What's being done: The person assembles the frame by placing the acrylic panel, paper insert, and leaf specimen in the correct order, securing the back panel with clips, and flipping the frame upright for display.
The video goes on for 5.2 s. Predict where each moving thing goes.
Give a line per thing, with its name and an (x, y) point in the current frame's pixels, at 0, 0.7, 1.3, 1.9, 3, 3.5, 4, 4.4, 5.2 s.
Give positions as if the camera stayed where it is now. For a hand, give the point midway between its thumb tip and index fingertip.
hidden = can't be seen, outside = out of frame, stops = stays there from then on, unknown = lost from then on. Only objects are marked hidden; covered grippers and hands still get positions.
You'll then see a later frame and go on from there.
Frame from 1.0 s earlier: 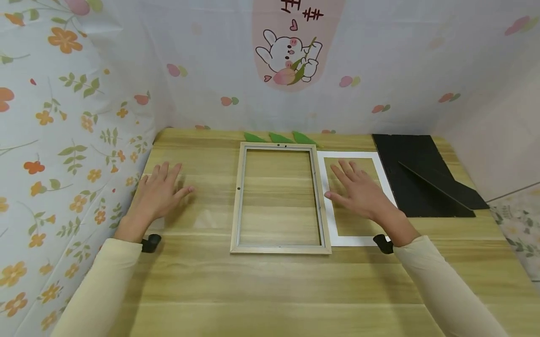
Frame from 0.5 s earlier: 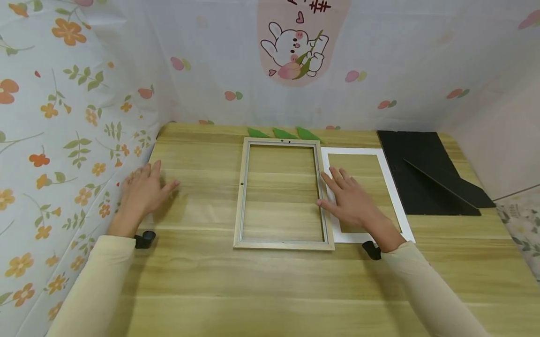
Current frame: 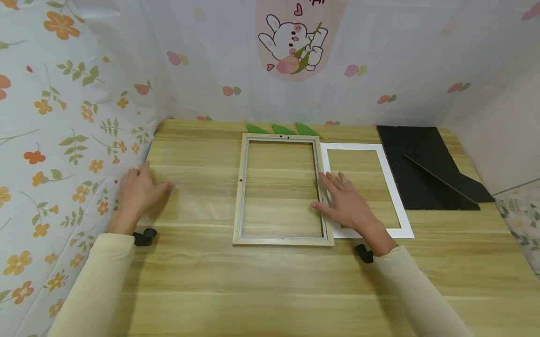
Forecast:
clear acrylic panel: (192, 181) (192, 181) (191, 179) (188, 181) (185, 179) (200, 178) (220, 177) (231, 179) (246, 182)
left hand: (160, 171) (161, 179) (164, 191) (154, 181) (146, 175) (163, 174) (181, 182) (189, 185) (204, 192)

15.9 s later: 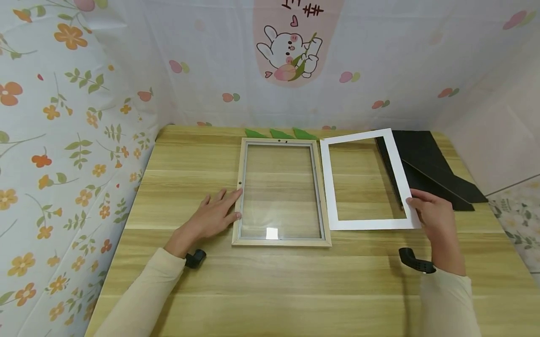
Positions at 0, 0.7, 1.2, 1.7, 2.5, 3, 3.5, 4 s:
white paper mat insert: (365, 180) (371, 169) (347, 171) (330, 173) (304, 178) (291, 185) (286, 185) (281, 186)
right hand: (410, 194) (416, 188) (392, 185) (375, 187) (347, 191) (335, 195) (327, 196) (323, 201)

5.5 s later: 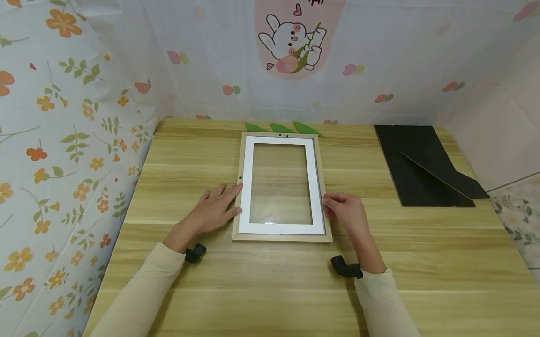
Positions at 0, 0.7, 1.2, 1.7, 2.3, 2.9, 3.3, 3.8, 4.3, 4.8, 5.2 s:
green leaf: (304, 128) (304, 128) (304, 128) (304, 128) (304, 128) (304, 128) (304, 128) (304, 128) (308, 125) (304, 130) (289, 139)
right hand: (327, 199) (331, 192) (335, 163) (336, 141) (334, 131) (331, 133) (330, 131) (327, 132) (332, 128) (327, 134) (309, 148)

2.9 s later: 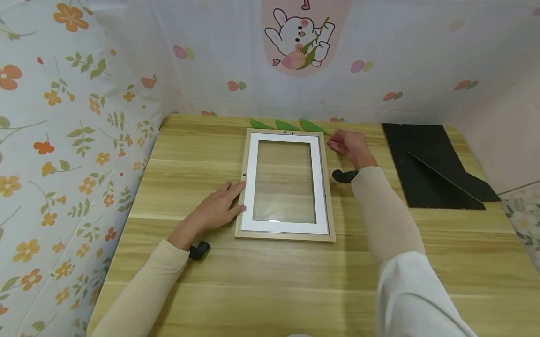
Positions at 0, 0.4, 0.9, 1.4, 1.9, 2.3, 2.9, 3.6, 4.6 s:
green leaf: (310, 125) (310, 125) (310, 126) (315, 123) (311, 128) (295, 137) (280, 149) (274, 155) (271, 156)
right hand: (338, 131) (336, 129) (334, 130) (338, 127) (333, 132) (315, 147) (297, 159) (287, 164) (273, 174)

